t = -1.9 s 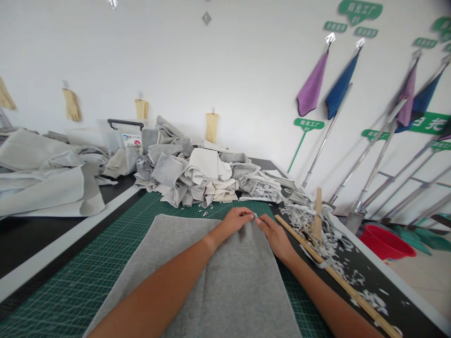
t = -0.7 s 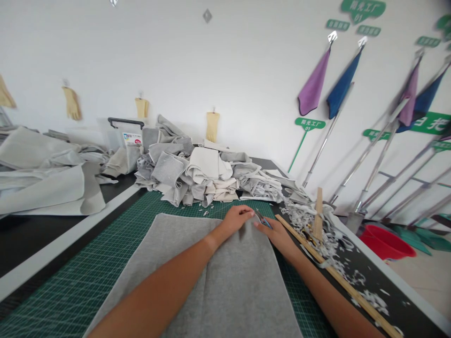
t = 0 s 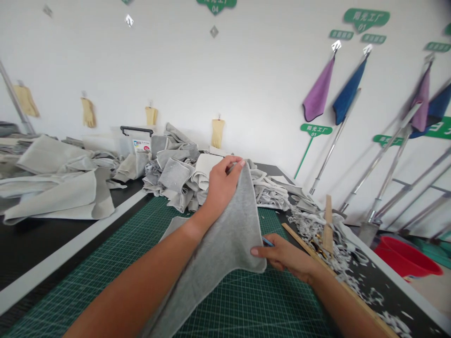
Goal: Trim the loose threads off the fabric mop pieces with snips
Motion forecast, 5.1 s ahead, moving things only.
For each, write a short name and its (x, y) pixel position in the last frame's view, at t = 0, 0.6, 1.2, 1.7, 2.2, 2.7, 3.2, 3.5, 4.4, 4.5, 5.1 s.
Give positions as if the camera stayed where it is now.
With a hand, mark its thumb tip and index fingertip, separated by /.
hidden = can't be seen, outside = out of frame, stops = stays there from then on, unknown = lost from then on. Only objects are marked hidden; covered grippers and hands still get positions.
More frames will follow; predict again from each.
grey fabric mop piece: (215, 249) (225, 257) (234, 266) (239, 282) (241, 286) stops
blue-handled thread snips: (268, 243) hidden hidden (277, 220) (280, 221) (268, 219) (266, 220) stops

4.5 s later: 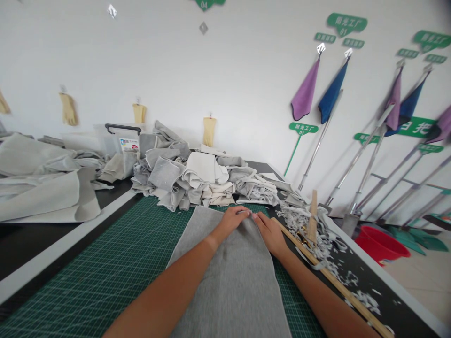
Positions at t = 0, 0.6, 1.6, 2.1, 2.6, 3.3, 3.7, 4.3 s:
grey fabric mop piece: (231, 277) (231, 277) (231, 278) (231, 279) (231, 277) (231, 276) (223, 267) (206, 189)
blue-handled thread snips: (252, 215) (252, 215) (253, 215) (253, 217) (256, 217) (259, 218) (259, 225) (290, 198)
left hand: (249, 212)/(252, 214) (249, 214)/(252, 215) (249, 214)/(252, 215) (250, 214)/(252, 216) (250, 213)/(252, 215) (249, 212)/(251, 213) (237, 187)/(239, 187) (163, 111)/(164, 112)

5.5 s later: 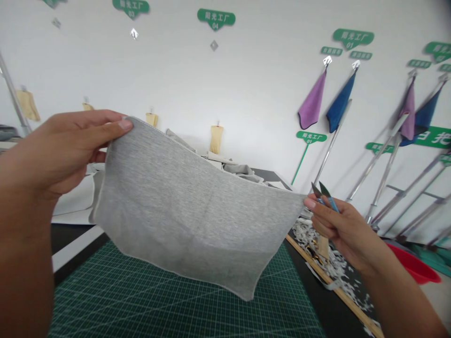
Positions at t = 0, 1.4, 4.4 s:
grey fabric mop piece: (194, 214) (211, 247) (76, 199)
blue-handled thread snips: (326, 197) (294, 173) (263, 250)
left hand: (95, 105)/(108, 117) (211, 194)/(211, 198) (111, 211)/(106, 207)
right hand: (307, 202)/(305, 206) (276, 178)/(273, 186) (257, 249)/(261, 262)

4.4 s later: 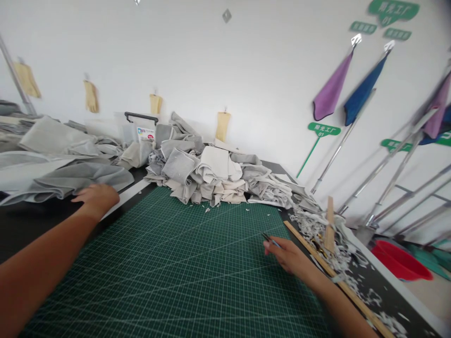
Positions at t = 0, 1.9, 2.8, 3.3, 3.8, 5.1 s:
blue-handled thread snips: (272, 241) hidden (308, 251) hidden hidden (240, 219)
white fabric mop piece: hidden hidden (264, 274) (252, 286) (274, 277) (260, 272)
left hand: (117, 193)/(111, 189) (199, 178)/(202, 185) (261, 248)/(247, 243) (212, 264)/(218, 250) (195, 225)/(190, 228) (223, 224)/(225, 228)

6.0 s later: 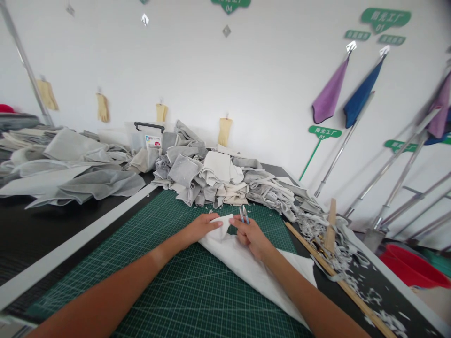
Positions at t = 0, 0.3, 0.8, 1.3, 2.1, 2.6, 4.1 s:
blue-handled thread snips: (245, 216) (241, 219) (239, 220) (236, 224) (230, 225) stops
left hand: (223, 223)/(221, 229) (225, 224)/(225, 226) (224, 222)/(224, 223) (224, 221)/(225, 223) (223, 220)/(225, 220) (222, 222)/(224, 221) (224, 222)/(226, 224)
right hand: (233, 221)/(235, 223) (229, 223)/(235, 227) (228, 223)/(231, 231) (228, 224)/(230, 230) (233, 221)/(232, 232) stops

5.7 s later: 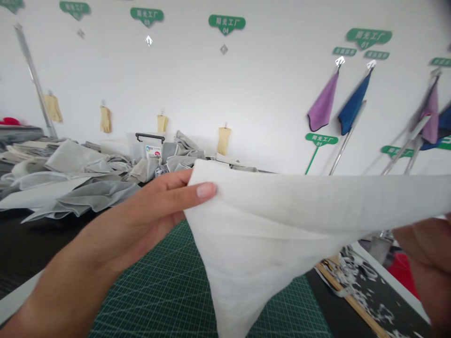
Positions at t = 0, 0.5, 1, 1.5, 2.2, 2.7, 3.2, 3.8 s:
blue-handled thread snips: hidden (354, 206) (279, 230) (237, 229) (235, 232) (235, 233) (236, 230) (240, 228)
white fabric mop piece: (264, 230) (247, 261) (230, 278) (229, 283) stops
left hand: (213, 187)/(228, 187) (219, 193)/(221, 195) (221, 219)/(221, 219) (226, 227)/(227, 229) (223, 225)/(223, 232) (224, 229)/(224, 233) (222, 231)/(223, 231) (224, 229)/(224, 229)

